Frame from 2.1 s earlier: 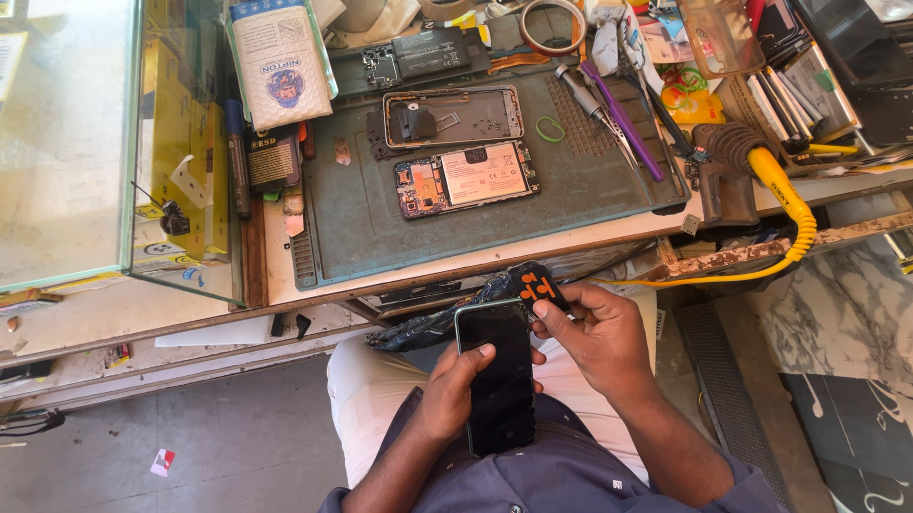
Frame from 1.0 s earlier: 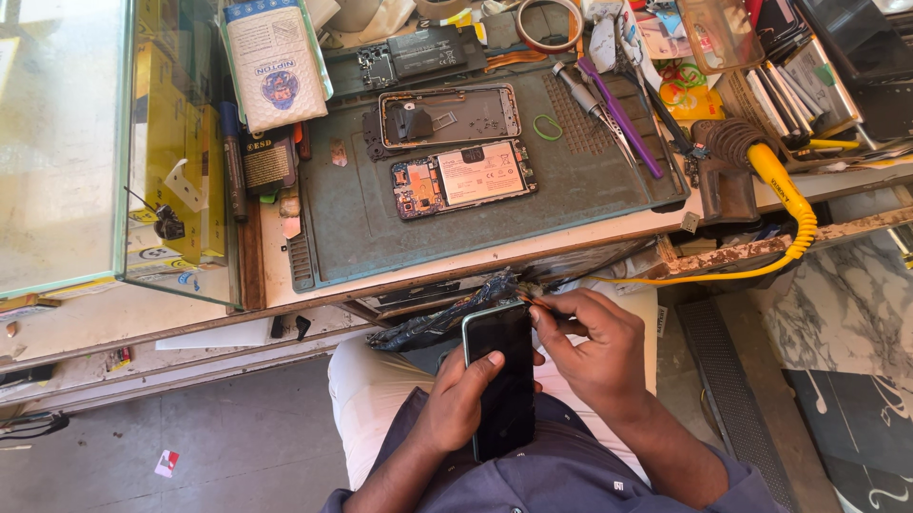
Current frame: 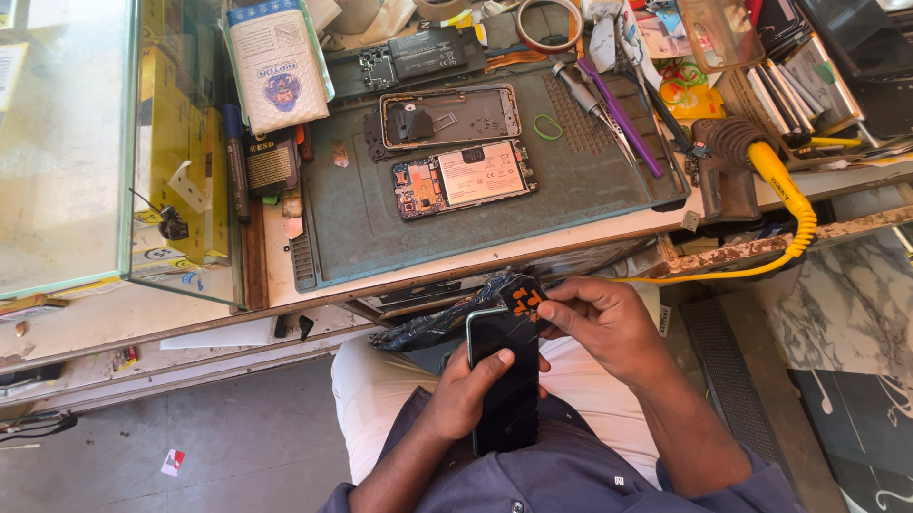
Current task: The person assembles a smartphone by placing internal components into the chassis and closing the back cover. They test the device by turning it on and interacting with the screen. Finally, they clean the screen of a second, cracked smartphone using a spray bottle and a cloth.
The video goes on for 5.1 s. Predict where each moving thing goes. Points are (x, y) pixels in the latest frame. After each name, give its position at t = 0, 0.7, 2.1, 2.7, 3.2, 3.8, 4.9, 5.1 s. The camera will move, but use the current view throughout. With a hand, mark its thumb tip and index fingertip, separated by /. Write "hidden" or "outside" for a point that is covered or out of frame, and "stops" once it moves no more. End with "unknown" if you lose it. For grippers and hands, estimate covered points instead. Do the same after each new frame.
black smartphone: (505, 385) (510, 382) (500, 377) (495, 372) (497, 370) (494, 369) (482, 363) (478, 362)
black pry card with orange markings: (525, 299) (540, 320) (525, 348) (514, 366) (517, 368) (514, 373) (506, 404) (506, 405)
cracked glass screen protector: (505, 385) (510, 382) (500, 377) (495, 372) (497, 370) (494, 369) (482, 363) (478, 362)
left hand: (505, 354)/(527, 336) (536, 378)/(543, 356) (453, 328)/(517, 333) (475, 332)/(512, 326) (485, 335)/(512, 325) (487, 341)/(510, 321) (466, 334)/(501, 306) (463, 338)/(497, 303)
right hand: (548, 308)/(540, 304) (549, 298)/(545, 289) (541, 327)/(538, 326) (535, 350)/(533, 352) (536, 354)/(534, 358) (534, 364)/(533, 365) (527, 400)/(535, 404) (529, 400)/(535, 404)

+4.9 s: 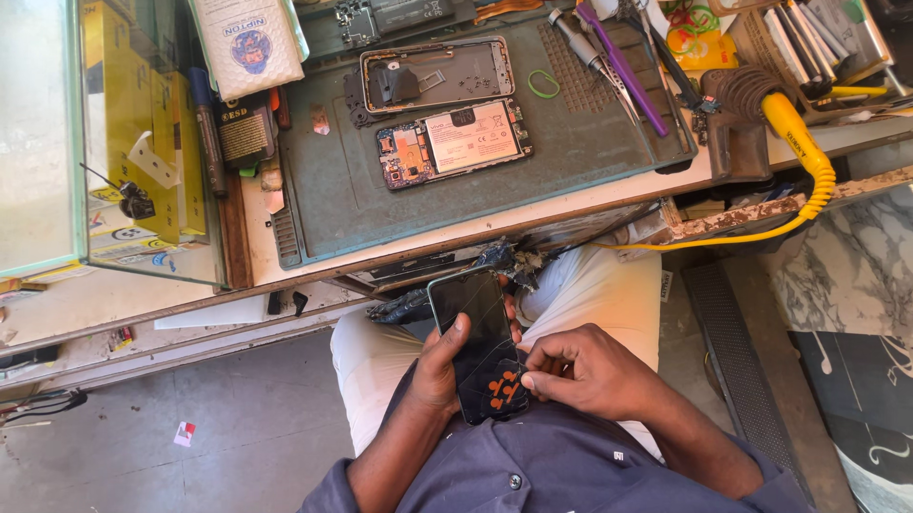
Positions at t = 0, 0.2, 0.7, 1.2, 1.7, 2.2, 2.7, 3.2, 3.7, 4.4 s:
black smartphone: (479, 346) (475, 347) (463, 344) (463, 342) (464, 348) (461, 351) (443, 338) (430, 310) (423, 321) (420, 341)
black pry card with orange markings: (505, 389) (505, 390) (684, 188) (674, 181) (668, 185) stops
cracked glass screen protector: (479, 346) (475, 347) (462, 343) (462, 341) (464, 347) (462, 349) (446, 336) (438, 300) (461, 283) outside
left hand: (462, 317)/(500, 285) (458, 323)/(495, 282) (445, 321)/(476, 273) (446, 318)/(476, 274) (448, 321)/(476, 276) (443, 326)/(473, 281) (400, 320)/(440, 262) (348, 339)/(381, 238) (329, 347)/(381, 248) (315, 342)/(419, 282)
right hand: (528, 382)/(536, 386) (530, 382)/(536, 386) (682, 220)/(695, 212) (673, 208)/(679, 199) (543, 199)/(559, 176) (471, 164)/(489, 144) (484, 303)/(497, 256) (468, 382)/(476, 262) (495, 358)/(504, 242) outside

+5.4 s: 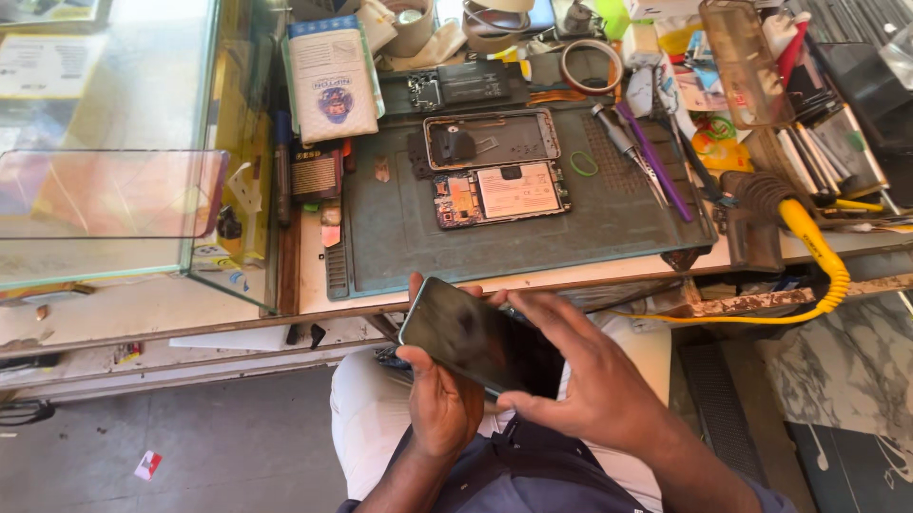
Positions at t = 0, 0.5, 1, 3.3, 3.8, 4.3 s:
black smartphone: (482, 342) (518, 269) (519, 250) stops
clear spray bottle: hidden outside outside hidden (842, 282) (656, 357)
left hand: (398, 351)/(419, 279) (483, 311)/(435, 234) (488, 294)/(438, 222) (494, 300)/(438, 228) (485, 295)/(435, 230) (486, 296)/(435, 229)
right hand: (509, 407)/(519, 294) (551, 311)/(529, 229) (547, 284)/(535, 233) unknown

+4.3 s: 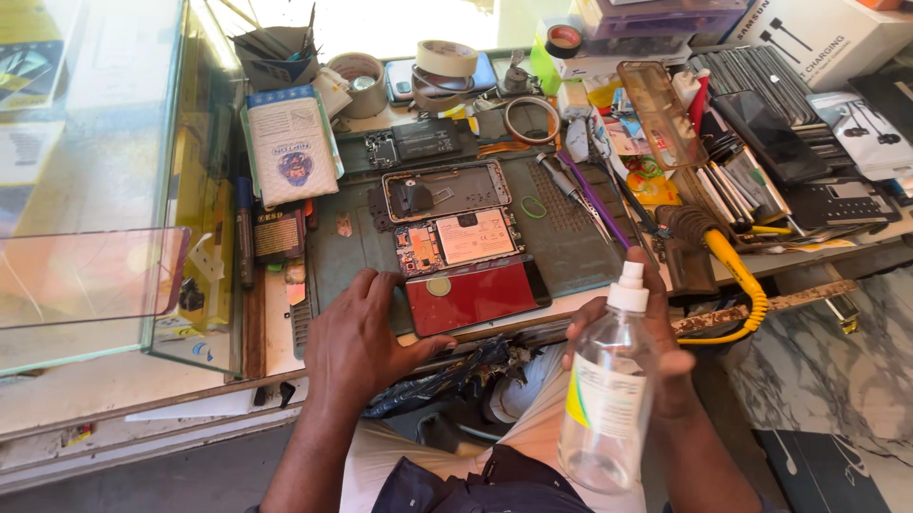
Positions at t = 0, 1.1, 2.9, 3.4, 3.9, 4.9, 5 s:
clear spray bottle: (609, 392) (529, 394) (822, 79) (772, 103) stops
small white cloth: hidden hidden hidden (512, 376) (479, 417) (494, 288) (486, 285)
left hand: (450, 344)/(395, 281) (447, 341)/(393, 284) (448, 343)/(392, 285) (488, 414)/(473, 372) (465, 409)/(463, 403) (432, 345)/(396, 274) (433, 346)/(399, 275)
right hand: (661, 357)/(631, 249) (480, 373)/(487, 283) (860, 211)/(849, 164) (548, 309)/(496, 283) (490, 407)/(473, 379) (488, 346)/(497, 278) (481, 364)/(479, 279)

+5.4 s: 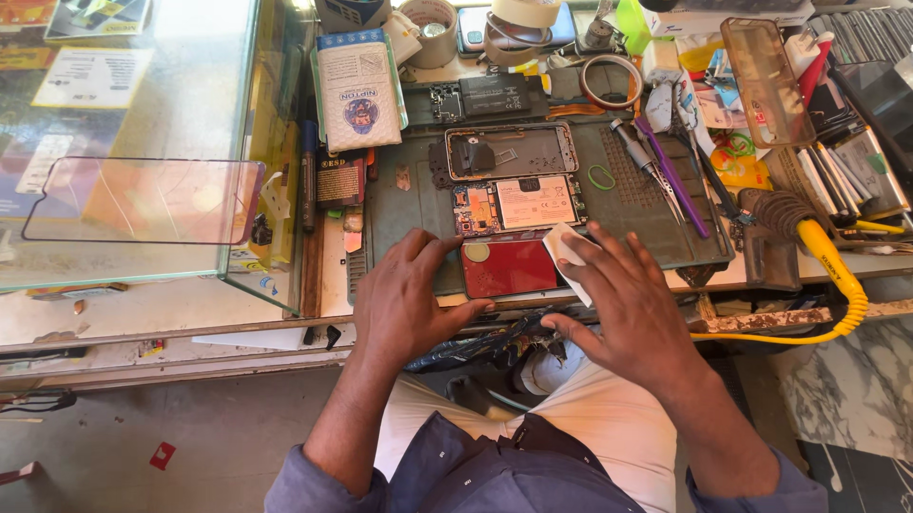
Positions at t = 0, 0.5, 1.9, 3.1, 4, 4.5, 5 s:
small white cloth: (569, 259) (473, 263) (513, 263) (519, 249) (570, 244) (522, 251) (519, 260)
left hand: (485, 305)/(456, 239) (474, 300)/(453, 242) (481, 305)/(456, 238) (496, 306)/(458, 238) (498, 323)/(462, 251) (504, 322)/(463, 254) (502, 315)/(454, 246)
right hand: (547, 324)/(567, 267) (467, 359)/(462, 273) (501, 346)/(501, 250) (477, 322)/(508, 238) (527, 307)/(563, 227) (485, 329)/(513, 234) (486, 336)/(508, 241)

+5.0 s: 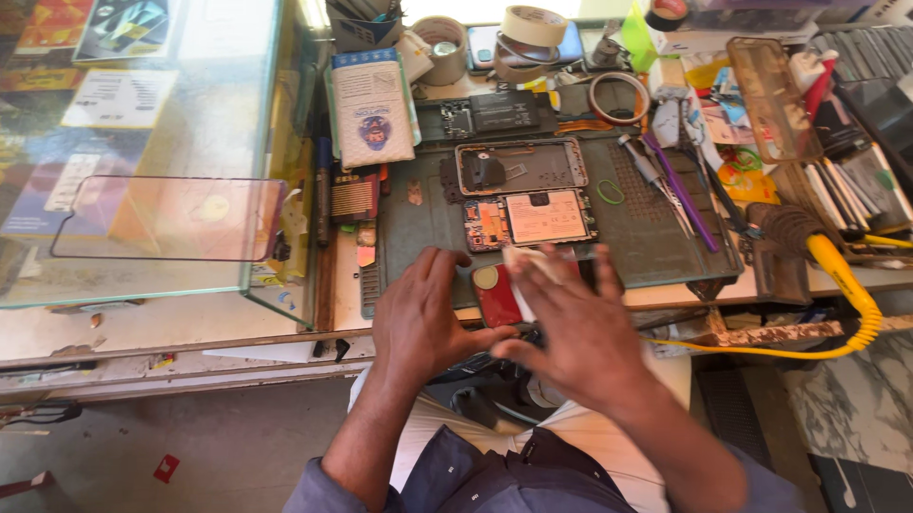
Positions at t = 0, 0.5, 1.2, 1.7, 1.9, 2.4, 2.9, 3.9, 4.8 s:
small white cloth: (526, 276) (486, 279) (485, 274) (479, 274) (495, 295) (489, 290) (496, 295) (542, 291) (557, 268)
right hand: (494, 352)/(515, 258) (467, 361)/(476, 265) (470, 357)/(473, 264) (469, 353)/(468, 267) (496, 397)/(486, 297) (489, 390)/(475, 295) (502, 387)/(484, 294) (516, 383)/(533, 295) (523, 319)/(548, 245)

